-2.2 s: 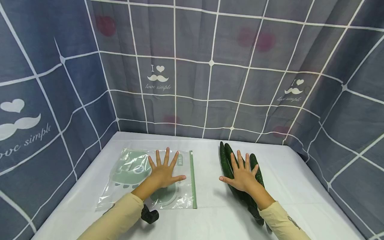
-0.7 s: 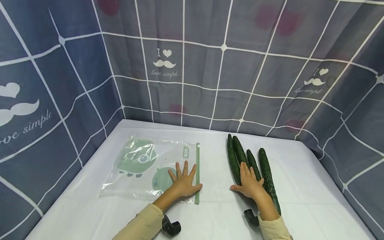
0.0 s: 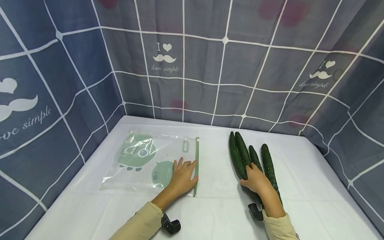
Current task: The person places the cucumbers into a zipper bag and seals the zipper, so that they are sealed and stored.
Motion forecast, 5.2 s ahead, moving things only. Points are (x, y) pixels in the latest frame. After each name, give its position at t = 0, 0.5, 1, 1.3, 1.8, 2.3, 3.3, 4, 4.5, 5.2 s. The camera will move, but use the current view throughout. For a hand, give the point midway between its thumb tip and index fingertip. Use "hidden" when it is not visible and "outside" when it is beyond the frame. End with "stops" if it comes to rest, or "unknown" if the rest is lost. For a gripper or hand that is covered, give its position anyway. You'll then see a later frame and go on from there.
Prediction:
long curved cucumber: (236, 160) (238, 159) (239, 158) (240, 154) (235, 155) (229, 159) (225, 165) (212, 162) (198, 155) (183, 150)
left hand: (196, 170) (192, 173) (193, 176) (192, 176) (188, 176) (187, 174) (184, 173) (188, 174) (190, 172) (192, 172)
right hand: (244, 175) (246, 172) (250, 170) (255, 166) (254, 165) (251, 168) (245, 172) (230, 168) (215, 159) (198, 154)

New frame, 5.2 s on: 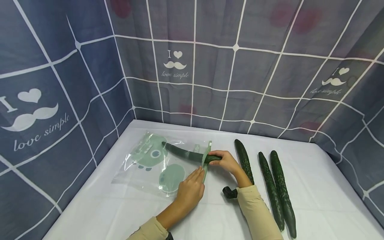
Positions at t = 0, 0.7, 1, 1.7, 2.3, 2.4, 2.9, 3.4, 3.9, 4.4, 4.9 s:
clear zipper bag with green print: (164, 163) (165, 162) (165, 163) (158, 168) (154, 168) (152, 169) (150, 170) (160, 165) stops
long curved cucumber: (191, 155) (193, 156) (194, 156) (181, 159) (179, 157) (178, 158) (175, 160) (184, 156) (177, 151) (178, 152) (175, 151)
right hand: (207, 160) (213, 162) (217, 163) (207, 170) (202, 169) (201, 169) (200, 172) (203, 169) (201, 160) stops

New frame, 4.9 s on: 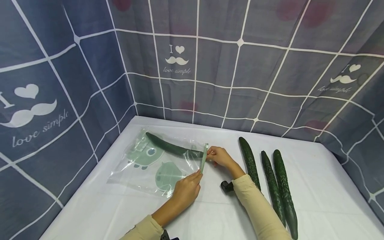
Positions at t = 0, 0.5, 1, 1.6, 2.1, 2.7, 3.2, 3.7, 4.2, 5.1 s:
thick dark green cucumber: (251, 167) (251, 167) (251, 167) (251, 167) (251, 167) (251, 167) (251, 167) (260, 177) (269, 171) (276, 163)
right hand: (205, 158) (204, 157) (204, 155) (208, 156) (241, 163) (258, 175) (253, 184) (264, 185) (280, 180) (296, 169)

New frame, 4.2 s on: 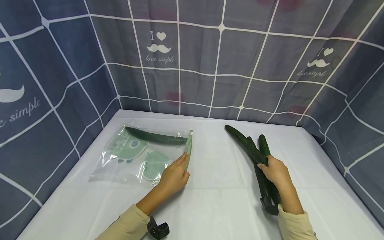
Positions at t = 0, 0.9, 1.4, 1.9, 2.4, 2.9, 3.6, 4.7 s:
thick dark green cucumber: (249, 148) (256, 140) (257, 141) (258, 143) (247, 146) (230, 151) (186, 154) (156, 146)
left hand: (184, 164) (185, 163) (184, 165) (181, 180) (181, 182) (184, 176) stops
right hand: (264, 162) (278, 151) (280, 149) (282, 150) (273, 152) (261, 154) (223, 156) (191, 151)

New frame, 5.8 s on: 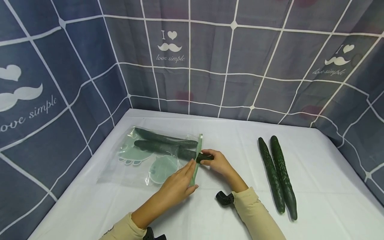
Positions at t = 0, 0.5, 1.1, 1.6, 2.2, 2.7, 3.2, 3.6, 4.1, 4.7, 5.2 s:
thick dark green cucumber: (173, 150) (176, 151) (171, 153) (169, 152) (160, 148) (159, 148) (158, 148) stops
right hand: (200, 158) (206, 161) (203, 166) (201, 166) (193, 157) (193, 155) (194, 155) (193, 155) (205, 158) (239, 182) (274, 185)

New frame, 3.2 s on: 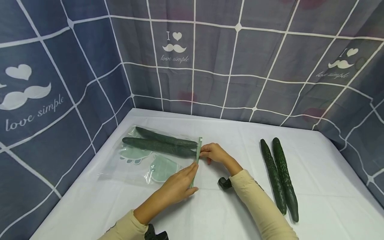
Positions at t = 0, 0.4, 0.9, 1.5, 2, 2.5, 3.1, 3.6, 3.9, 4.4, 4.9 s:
slender dark green cucumber: (274, 175) (274, 175) (274, 175) (274, 175) (274, 175) (274, 175) (274, 168) (279, 164) (282, 160) (271, 159) (255, 162)
right hand: (196, 156) (196, 155) (208, 158) (242, 183) (276, 186) (278, 198) (279, 188) (287, 181) (294, 177) (293, 173) (284, 173)

